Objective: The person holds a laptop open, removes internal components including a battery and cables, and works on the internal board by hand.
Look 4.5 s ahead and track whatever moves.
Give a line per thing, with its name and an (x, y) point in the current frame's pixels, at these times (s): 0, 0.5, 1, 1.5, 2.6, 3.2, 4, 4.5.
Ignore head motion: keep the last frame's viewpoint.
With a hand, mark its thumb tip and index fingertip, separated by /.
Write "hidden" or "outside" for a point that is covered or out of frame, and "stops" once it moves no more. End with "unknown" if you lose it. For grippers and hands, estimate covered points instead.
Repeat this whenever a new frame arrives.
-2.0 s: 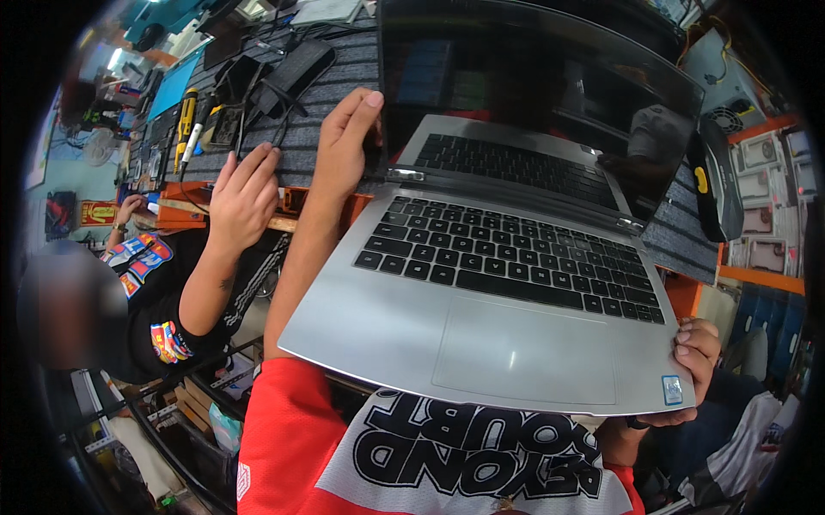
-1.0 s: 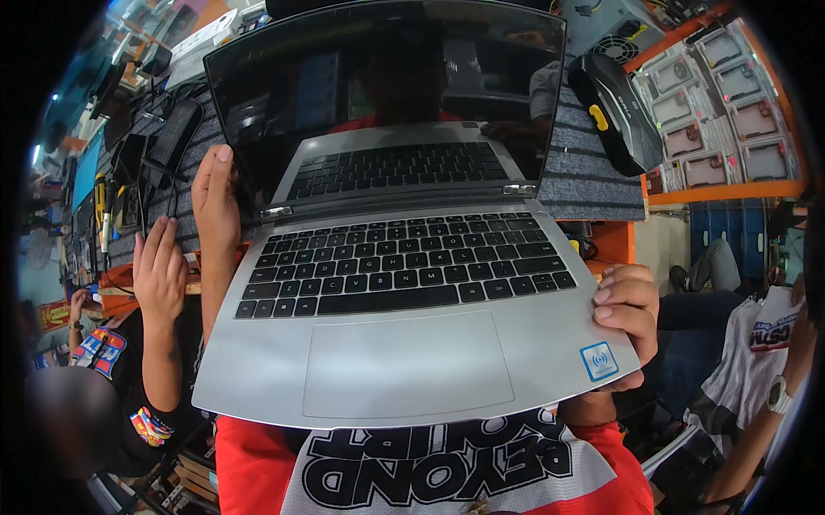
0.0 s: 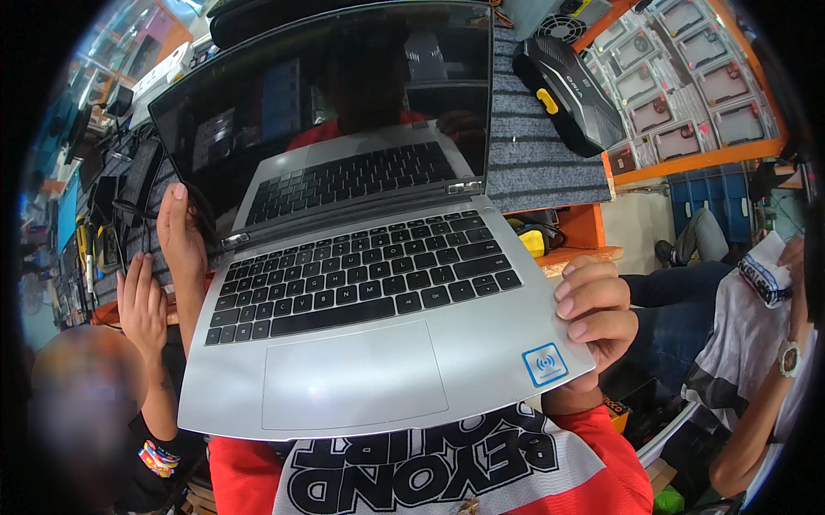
silver laptop: (358, 238) (354, 243) (343, 244) (341, 245) (340, 227) (339, 160) (344, 171) (349, 221)
left hand: (179, 187)/(188, 189) (178, 189)/(189, 197) (185, 182)/(201, 197) (186, 181)/(205, 195) (205, 171)/(219, 164) (216, 172)/(221, 158) (209, 161)/(220, 159) (198, 176)/(206, 166)
right hand: (556, 406)/(571, 329) (571, 409)/(571, 332) (595, 394)/(588, 324) (596, 388)/(590, 323) (639, 294)/(617, 251) (638, 160)/(617, 136) (626, 202)/(619, 185) (594, 356)/(590, 317)

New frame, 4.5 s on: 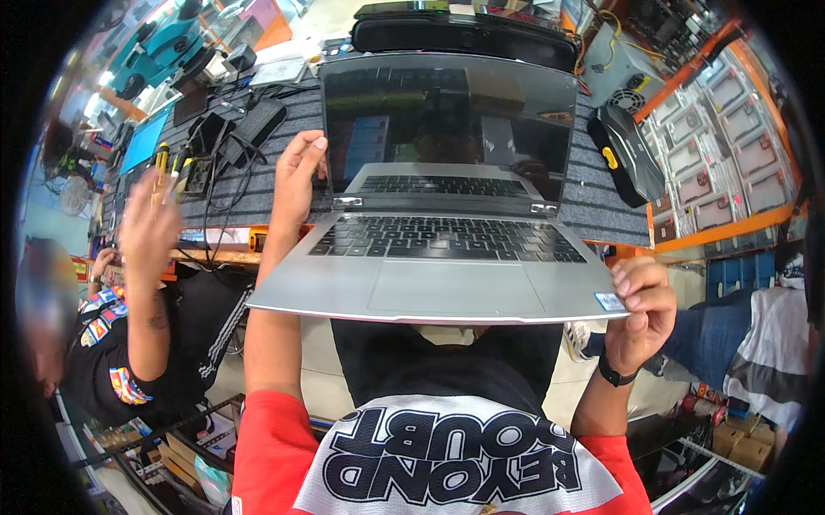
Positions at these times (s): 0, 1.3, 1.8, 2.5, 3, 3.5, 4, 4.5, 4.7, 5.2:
silver laptop: (445, 216) (425, 166) (448, 166) (453, 157) (447, 165) (425, 169) (452, 174) stops
left hand: (322, 141)/(329, 137) (341, 139)/(347, 143) (343, 153)/(350, 140) (342, 158)/(347, 133) (306, 178)/(314, 168) (315, 237)/(313, 246) (313, 301)/(316, 300) (359, 474)/(376, 475) (383, 496)/(403, 493) (342, 502)/(354, 497)
right hand: (634, 324)/(630, 303) (666, 187)/(633, 172) (657, 140)/(624, 128) (631, 139)/(609, 136) (679, 140)/(643, 124) (614, 217)/(606, 213) (638, 248)/(629, 255) (553, 303)/(567, 322) (515, 310)/(531, 324) (332, 376)/(343, 371)

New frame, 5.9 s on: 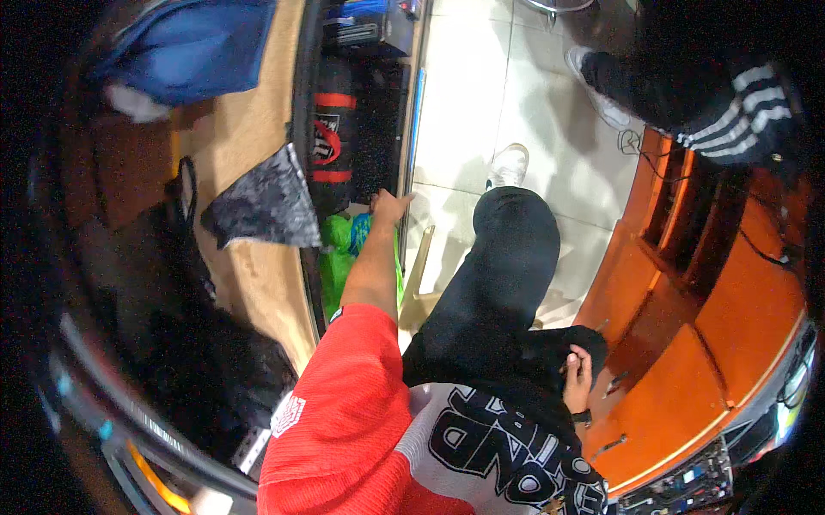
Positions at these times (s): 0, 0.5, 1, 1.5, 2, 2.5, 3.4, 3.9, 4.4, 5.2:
black keyboard with wrapped cable: (379, 135) (374, 110) (357, 109) (381, 136) (572, 237) outside (650, 484) (653, 478) (686, 363) (581, 111)
left hand: (414, 195)/(379, 189) (404, 181)/(355, 162) (384, 175)/(366, 158) (406, 193)/(395, 177) (451, 225)/(448, 194) outside/(655, 422) outside/(702, 499) (676, 502)/(713, 477) (721, 435)/(764, 385) unknown
right hand: (572, 356)/(571, 347) (569, 356)/(571, 350) (569, 348)/(572, 340) (571, 348)/(576, 338) (597, 303)/(676, 254) (678, 473)/(717, 434) outside outside outside (583, 495)/(574, 500)

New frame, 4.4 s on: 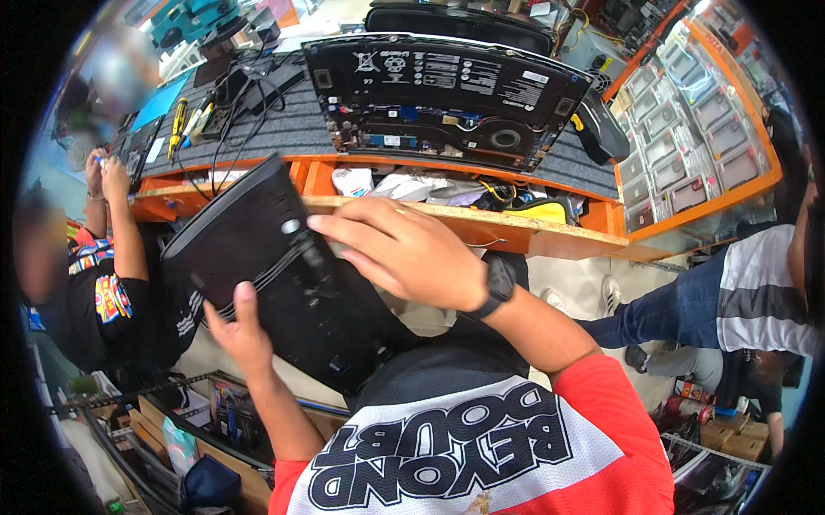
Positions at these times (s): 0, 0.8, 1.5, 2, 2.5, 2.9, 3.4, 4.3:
black keyboard with wrapped cable: (290, 277) (254, 347) (290, 373) (285, 378) (287, 378) (290, 372) (233, 347) (255, 389)
left hand: (238, 284)/(212, 274) (153, 317)/(176, 290) (155, 311)/(174, 296) (153, 315)/(172, 300) (156, 311)/(175, 295) (159, 304)/(177, 289) (156, 329)/(172, 310) (232, 376)/(227, 373)
right hand: (355, 255)/(323, 225) (560, 223)/(575, 229) (557, 233)/(569, 231) (557, 233)/(569, 230) (558, 233)/(570, 231) (557, 232)/(571, 231) (561, 218)/(574, 225) (582, 187)/(592, 199)

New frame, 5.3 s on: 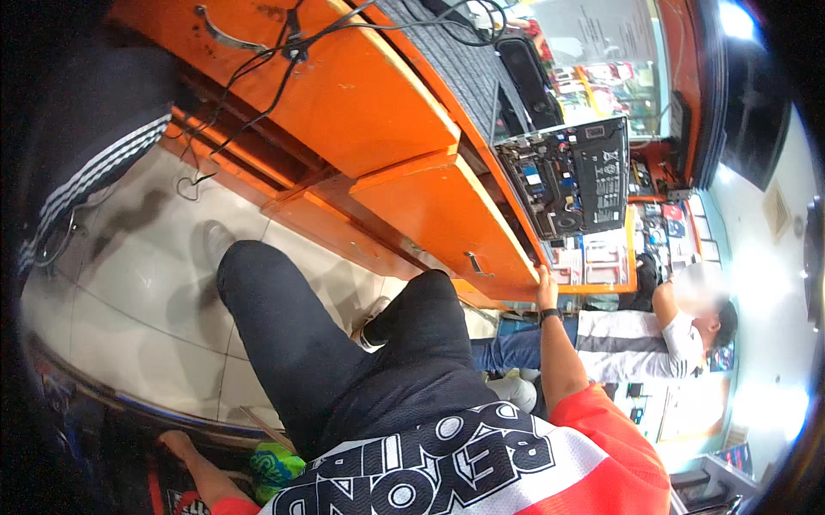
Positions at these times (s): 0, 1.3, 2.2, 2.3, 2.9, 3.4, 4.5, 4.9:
silver laptop: (565, 180) (565, 180) (533, 175) (534, 177) (558, 205) (568, 202) (559, 181) (553, 183)
left hand: (176, 435)/(170, 436) (386, 114)/(381, 119) (474, 78)/(462, 84) (475, 76)/(461, 84) (506, 74)/(500, 83) (520, 67)/(515, 76) (523, 52)/(519, 56) (521, 59)/(517, 65)
right hand: (544, 268)/(538, 267) (611, 251)/(602, 234) (616, 235)/(611, 223) (615, 241)/(609, 229) (624, 282)/(610, 274) (632, 280)/(618, 270) (618, 267)/(602, 250) (611, 272)/(596, 246)

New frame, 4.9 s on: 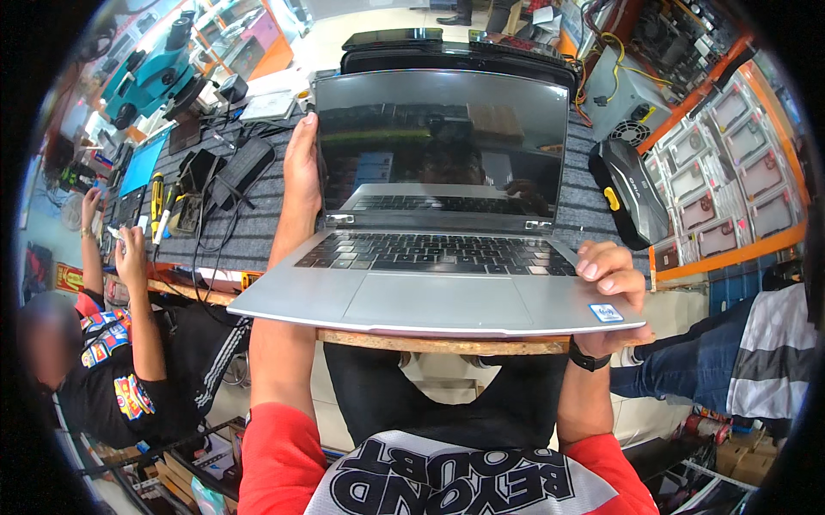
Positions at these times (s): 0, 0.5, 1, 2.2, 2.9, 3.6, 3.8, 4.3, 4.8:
silver laptop: (438, 232) (432, 226) (433, 216) (434, 205) (435, 203) (435, 230) stops
left hand: (311, 116)/(332, 110) (311, 117)/(326, 114) (317, 114)/(329, 113) (316, 114)/(326, 112) (318, 114)/(328, 112) (303, 120)/(318, 116) stops
right hand: (647, 337)/(601, 285) (627, 301)/(612, 273) (617, 264)/(606, 231) (607, 266)/(602, 276) (606, 266)/(602, 275) (570, 257)/(557, 235) stops

